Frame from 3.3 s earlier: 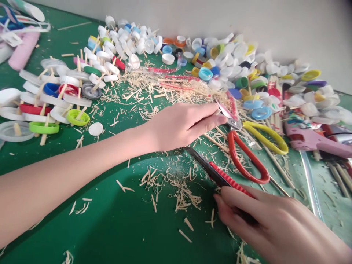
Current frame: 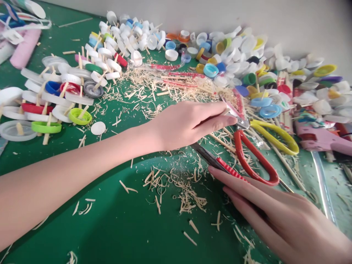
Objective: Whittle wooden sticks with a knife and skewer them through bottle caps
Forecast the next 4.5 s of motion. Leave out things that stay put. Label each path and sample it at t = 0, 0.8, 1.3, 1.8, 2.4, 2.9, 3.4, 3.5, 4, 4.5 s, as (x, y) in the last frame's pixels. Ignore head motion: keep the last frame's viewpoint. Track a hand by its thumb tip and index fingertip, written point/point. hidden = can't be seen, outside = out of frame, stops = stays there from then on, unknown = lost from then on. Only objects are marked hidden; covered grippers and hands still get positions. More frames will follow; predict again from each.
red and black utility knife: (225, 169) (229, 178) (230, 178) (229, 178) (226, 181) (228, 179) (228, 180) (228, 178) (229, 180) (227, 181)
left hand: (234, 121)/(212, 131) (234, 119)/(213, 131) (232, 117)/(220, 127) (232, 116)/(224, 124) (231, 117)/(219, 127) (232, 117)/(222, 125) (232, 116)/(222, 124) (231, 116)/(223, 123) (232, 116)/(217, 126) (233, 117)/(219, 125)
right hand: (237, 196)/(213, 168) (238, 192)/(224, 156) (237, 192)/(224, 156) (238, 193)/(223, 156) (236, 194)/(219, 158) (234, 191)/(222, 157) (234, 191)/(221, 158) (236, 191)/(224, 157) (236, 194)/(222, 157) (238, 194)/(220, 159)

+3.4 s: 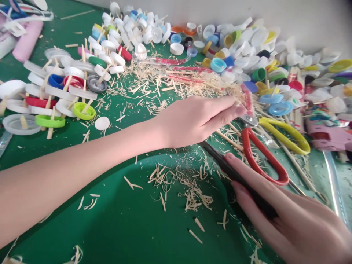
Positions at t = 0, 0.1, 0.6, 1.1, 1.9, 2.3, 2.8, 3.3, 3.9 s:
left hand: (245, 111)/(231, 120) (244, 111)/(232, 120) (245, 111)/(226, 122) (246, 112)/(228, 121) (246, 110)/(213, 123) (246, 116)/(202, 123) (247, 120)/(199, 124) (246, 116)/(196, 122) (254, 118)/(202, 126)

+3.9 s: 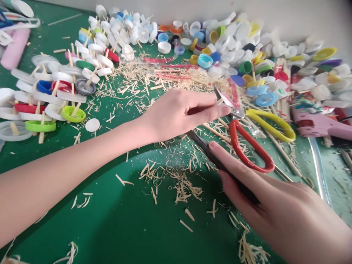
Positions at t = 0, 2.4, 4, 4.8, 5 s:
red and black utility knife: (222, 166) (214, 169) (216, 171) (222, 167) (222, 167)
thin wooden stick: (219, 103) (207, 107) (215, 108) stops
left hand: (227, 109)/(189, 121) (220, 107)/(187, 126) (224, 113)/(196, 127) (221, 112)/(201, 126) (221, 114)/(202, 127)
right hand: (230, 177)/(214, 143) (220, 176)/(201, 146) (225, 183)/(207, 148) (228, 180)/(212, 145) (229, 180)/(212, 146)

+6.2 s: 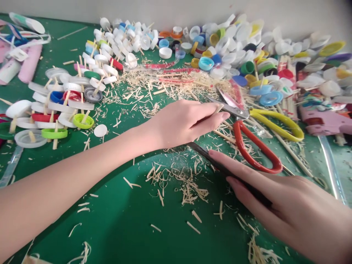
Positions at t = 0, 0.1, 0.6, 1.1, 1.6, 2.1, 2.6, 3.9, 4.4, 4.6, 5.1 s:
right hand: (238, 186)/(216, 153) (240, 183)/(215, 153) (236, 184)/(214, 152) (239, 186)/(220, 151) (239, 184)/(216, 152) (233, 179)/(211, 151) (240, 182)/(212, 153) (236, 178)/(214, 150) (240, 185)/(216, 153) (240, 189)/(216, 155) (236, 183)/(218, 148)

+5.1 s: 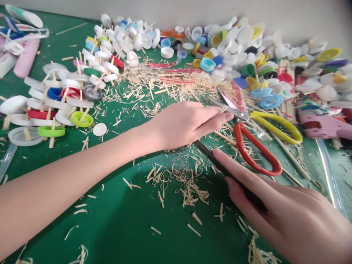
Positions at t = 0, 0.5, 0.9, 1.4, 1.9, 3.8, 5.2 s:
red and black utility knife: (227, 173) (229, 176) (225, 174) (226, 176) (224, 169) (217, 168) (214, 174)
left hand: (229, 118)/(207, 130) (231, 118)/(205, 131) (229, 117)/(203, 131) (230, 119)/(203, 131) (235, 123)/(197, 132) (237, 124)/(197, 134) (235, 122)/(196, 132)
right hand: (237, 186)/(220, 150) (232, 186)/(212, 152) (237, 187)/(217, 154) (233, 187)/(214, 153) (241, 186)/(216, 153) (233, 181)/(208, 147) (230, 188)/(205, 153)

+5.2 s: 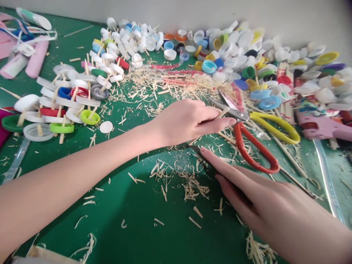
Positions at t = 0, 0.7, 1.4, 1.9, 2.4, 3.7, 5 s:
red and black utility knife: (215, 170) (220, 159) (217, 162) (214, 163) (212, 161) (216, 162) (219, 166)
left hand: (235, 121)/(198, 132) (231, 115)/(193, 129) (230, 116)/(196, 129) (230, 117)/(196, 130) (227, 112)/(194, 128) (227, 113)/(199, 127) (228, 118)/(202, 133)
right hand: (229, 183)/(207, 150) (236, 178)/(216, 145) (230, 174)/(209, 146) (226, 175)/(203, 146) (228, 177)/(208, 146) (233, 178)/(214, 147) (230, 177)/(209, 147)

